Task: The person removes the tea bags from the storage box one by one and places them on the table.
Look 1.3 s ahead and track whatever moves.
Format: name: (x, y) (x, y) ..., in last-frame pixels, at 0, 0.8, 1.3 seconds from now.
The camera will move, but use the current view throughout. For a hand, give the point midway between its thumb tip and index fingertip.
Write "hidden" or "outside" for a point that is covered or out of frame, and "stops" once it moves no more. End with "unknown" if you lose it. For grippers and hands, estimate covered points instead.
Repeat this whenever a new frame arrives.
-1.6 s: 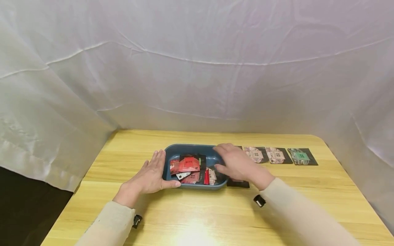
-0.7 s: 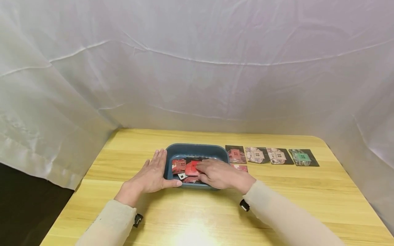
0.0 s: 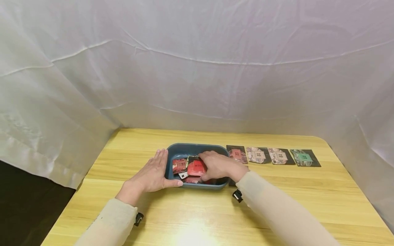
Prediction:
right hand: (200, 166) (201, 167) (209, 163)

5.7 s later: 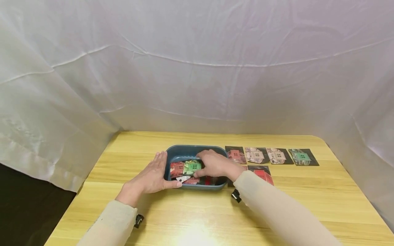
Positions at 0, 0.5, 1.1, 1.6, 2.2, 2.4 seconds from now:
light green and black tea bag: (193, 167) (193, 166) (192, 166) (193, 167) (202, 164) (211, 161)
right hand: (196, 165) (196, 167) (196, 166) (198, 166) (208, 165) (217, 163)

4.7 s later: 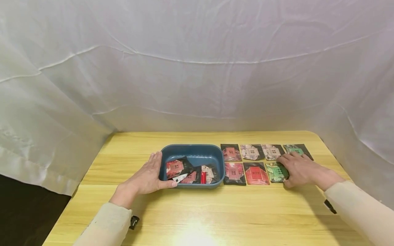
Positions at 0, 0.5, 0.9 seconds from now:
right hand: (281, 171) (279, 170) (248, 157)

